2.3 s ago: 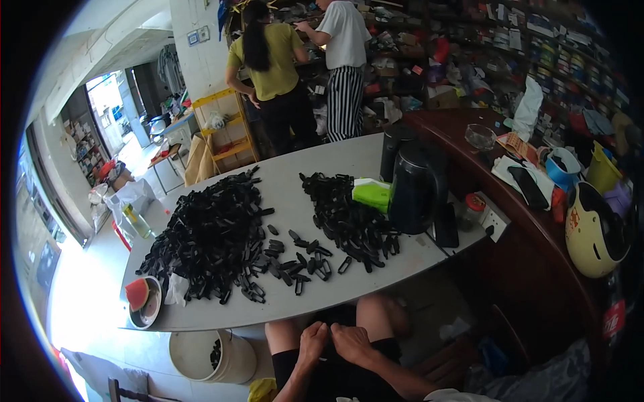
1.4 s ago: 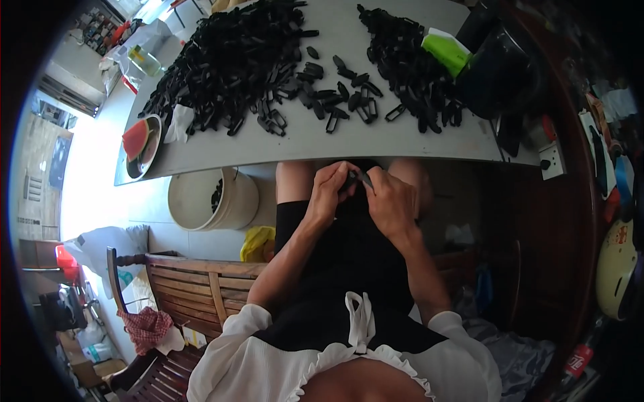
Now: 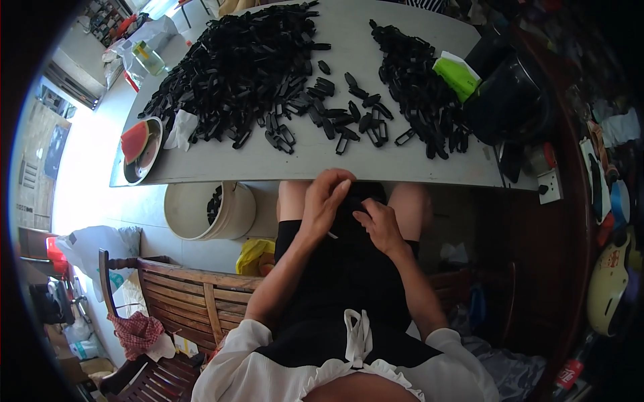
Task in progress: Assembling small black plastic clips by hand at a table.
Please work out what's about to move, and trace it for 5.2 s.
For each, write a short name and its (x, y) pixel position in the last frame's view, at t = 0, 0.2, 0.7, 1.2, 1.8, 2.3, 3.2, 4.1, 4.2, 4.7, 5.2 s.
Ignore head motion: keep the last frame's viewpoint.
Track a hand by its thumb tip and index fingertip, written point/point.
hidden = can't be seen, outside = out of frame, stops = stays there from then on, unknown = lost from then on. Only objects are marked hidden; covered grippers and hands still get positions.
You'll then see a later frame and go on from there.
black plastic clip cover: hidden hidden hidden (351, 136) (352, 161) (351, 159) hidden hidden hidden hidden hidden
black plastic clip frame: (374, 138) (374, 138) (378, 137) (381, 137) (373, 158) (358, 160) hidden hidden hidden hidden hidden
black plastic clip cover: hidden hidden hidden hidden (349, 134) (349, 134) (349, 134) (333, 115) (336, 116) (348, 155) (340, 172)
black plastic clip frame: hidden hidden hidden hidden hidden hidden hidden (364, 117) (369, 114) (362, 140) (357, 178)
left hand: (350, 181)/(353, 178) (358, 139)/(354, 132) (363, 120)/(357, 113) (345, 130)/(359, 122) (344, 147)/(361, 156) (347, 146)/(353, 159) (346, 171)/(349, 168) (329, 133)/(332, 127) (331, 134)/(333, 125) (341, 139)/(352, 143) (329, 150)/(348, 161)
right hand: (354, 211)/(364, 213) (358, 204)/(366, 203) (374, 145)/(374, 140) (377, 149)/(386, 138) (370, 162)/(380, 160) (365, 163)/(370, 163) (355, 208)/(365, 205) (364, 124)/(371, 121) (367, 122)/(376, 120) (360, 145)/(365, 131) (355, 182)/(359, 174)

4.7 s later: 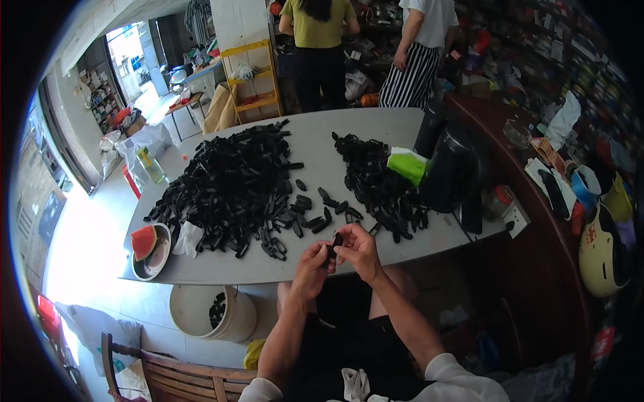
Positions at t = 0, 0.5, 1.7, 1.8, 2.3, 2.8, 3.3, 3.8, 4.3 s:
black plastic clip cover: (329, 253) (325, 267) (339, 278) (344, 281) hidden hidden hidden hidden hidden
black plastic clip frame: (338, 240) (339, 270) (343, 279) (347, 283) hidden hidden hidden hidden hidden
black plastic clip cover: (320, 226) (320, 226) (320, 226) (320, 226) (323, 227) (323, 245) (312, 272) (322, 284) (323, 281)
black plastic clip frame: (331, 242) (331, 242) (331, 242) (331, 242) (331, 242) (335, 246) (332, 272) (331, 271) (327, 276)
left hand: (322, 242)/(331, 244) (314, 252)/(330, 258) (329, 265)/(342, 270) (335, 269)/(347, 272) (320, 234)/(319, 225) (319, 247)/(324, 240) (300, 256)/(321, 265) (323, 271)/(333, 280) (313, 266)/(331, 277)
right hand: (337, 244)/(339, 233) (338, 274)/(341, 267) (337, 292)/(335, 276) (339, 290)/(338, 281) (341, 264)/(342, 259) (340, 250)/(343, 237) (331, 273)/(337, 271) (332, 270)/(333, 263) (334, 274)/(337, 266)

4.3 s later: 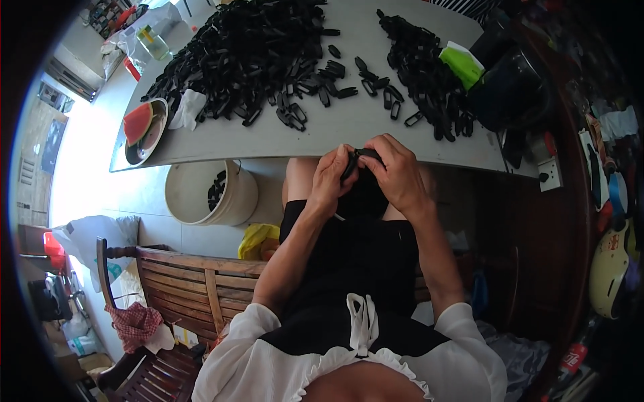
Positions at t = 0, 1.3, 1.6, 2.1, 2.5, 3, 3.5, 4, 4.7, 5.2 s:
black plastic clip cover: (350, 164) (379, 169) (379, 166) hidden hidden hidden hidden hidden hidden hidden
black plastic clip frame: (368, 155) (383, 172) (381, 170) hidden hidden hidden hidden hidden hidden hidden
black plastic clip cover: (346, 92) (346, 92) (346, 92) (350, 102) (353, 111) (336, 122) (326, 123) (336, 139) (343, 151) (363, 158)
black plastic clip frame: hidden hidden hidden hidden hidden hidden (374, 86) (359, 131) (352, 151) (368, 160)
black plastic clip cover: (380, 83) (380, 83) (380, 83) (380, 83) (379, 86) (346, 103) (337, 101) stops
left hand: (340, 143)/(359, 161) (372, 165)/(381, 165) (377, 160)/(383, 160) (352, 104)/(352, 100) (351, 103)/(353, 102) (333, 111)/(337, 107) (316, 108)/(335, 120) (327, 121)/(345, 130) (338, 138)/(343, 153) (356, 150)/(366, 150)
right hand: (364, 158)/(370, 148) (368, 186)/(366, 176) (381, 182)/(375, 186) (386, 132)/(385, 124) (384, 88)/(386, 84) (355, 104)/(359, 100) (376, 85)/(378, 83) (364, 135)/(367, 138) (361, 156)/(367, 158) (365, 170)/(355, 152)

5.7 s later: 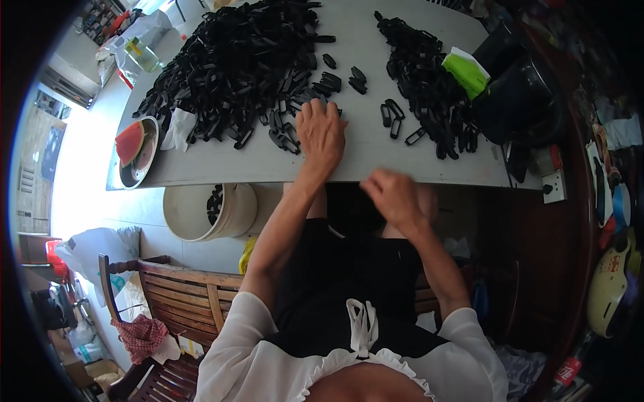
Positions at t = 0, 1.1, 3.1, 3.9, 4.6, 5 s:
black plastic clip cover: (338, 114) (341, 168) hidden hidden hidden hidden
black plastic clip frame: (385, 116) (361, 152) hidden hidden hidden hidden
black plastic clip cover: (357, 85) (357, 85) hidden (366, 141) (361, 179) (357, 182)
black plastic clip frame: (395, 109) (395, 109) hidden (408, 145) (389, 166) (369, 172)
left hand: (342, 121)/(333, 113) (332, 149)/(350, 165) (371, 114)/(378, 103) (353, 125)/(375, 123) (354, 158)/(370, 173) (351, 161)/(364, 175)
right hand: (362, 186)/(374, 182) (361, 154)/(364, 150) (391, 112)/(393, 106) (407, 154)/(399, 150) (396, 163)/(390, 151) (371, 175)/(377, 174)

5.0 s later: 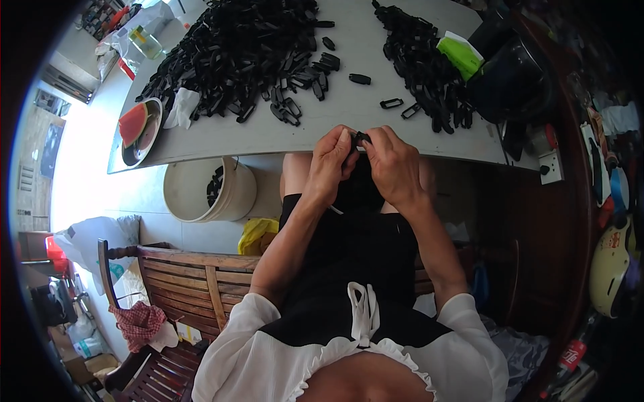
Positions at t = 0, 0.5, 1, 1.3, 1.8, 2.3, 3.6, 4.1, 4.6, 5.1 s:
black plastic clip frame: (364, 139) (356, 158) hidden hidden hidden hidden hidden hidden hidden hidden
black plastic clip cover: (359, 78) (359, 78) (359, 78) (367, 82) (337, 120) (350, 126) (367, 157) hidden hidden hidden
black plastic clip frame: (391, 103) (391, 103) (391, 103) (386, 103) (381, 113) (361, 124) (371, 160) hidden hidden hidden
black plastic clip cover: hidden hidden hidden hidden (333, 57) (333, 57) (333, 57) (337, 50) (349, 57) (360, 64)
black plastic clip frame: (411, 112) (411, 112) (411, 112) (411, 112) (411, 112) (411, 112) (411, 112) (418, 103) (387, 109) (392, 105)
left hand: (347, 127)/(360, 142) (346, 136)/(355, 146) (358, 108)/(361, 96) (363, 90)/(368, 80) (335, 107)/(345, 113) (347, 121)/(355, 127) (362, 147)/(368, 145) (327, 68)/(333, 63) (346, 71)/(349, 67) (354, 76)/(357, 64)
right hand: (367, 142)/(372, 140) (356, 166)/(364, 151) (360, 174)/(367, 165) (379, 109)/(387, 109) (385, 109)/(377, 106) (363, 128)/(370, 132) (359, 166)/(363, 167) (404, 127)/(400, 122) (391, 117)/(388, 114) (387, 113)/(389, 106)

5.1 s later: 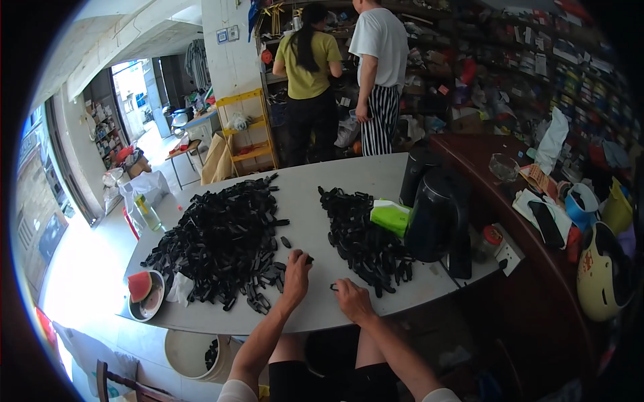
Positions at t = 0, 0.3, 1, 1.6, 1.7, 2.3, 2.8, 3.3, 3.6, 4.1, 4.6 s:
black plastic clip cover: (306, 259) (317, 289) (316, 291) (317, 301) (308, 300) (298, 312) (299, 320) (304, 324) (311, 333) (319, 334) hidden
black plastic clip frame: (336, 287) (344, 290) (337, 291) (331, 301) (327, 298) (329, 305) (312, 318) (309, 325) (316, 333) (324, 336) hidden
left hand: (308, 266)/(307, 257) (321, 291)/(319, 286) (329, 290)/(323, 281) (326, 296)/(327, 295) (324, 296)/(324, 295) (297, 300)/(310, 302) (302, 312)/(311, 316) (305, 315)/(310, 325) (313, 324)/(316, 331) (318, 328)/(329, 326) (313, 253)/(300, 235)
right hand: (339, 291)/(338, 286) (342, 290)/(345, 283) (340, 291)/(336, 283) (332, 301)/(332, 292) (332, 299)/(333, 291) (327, 307)/(329, 298) (316, 322)/(324, 321) (326, 328)/(327, 327) (328, 338)/(330, 335) (326, 346)/(321, 329) (333, 356)/(339, 349)

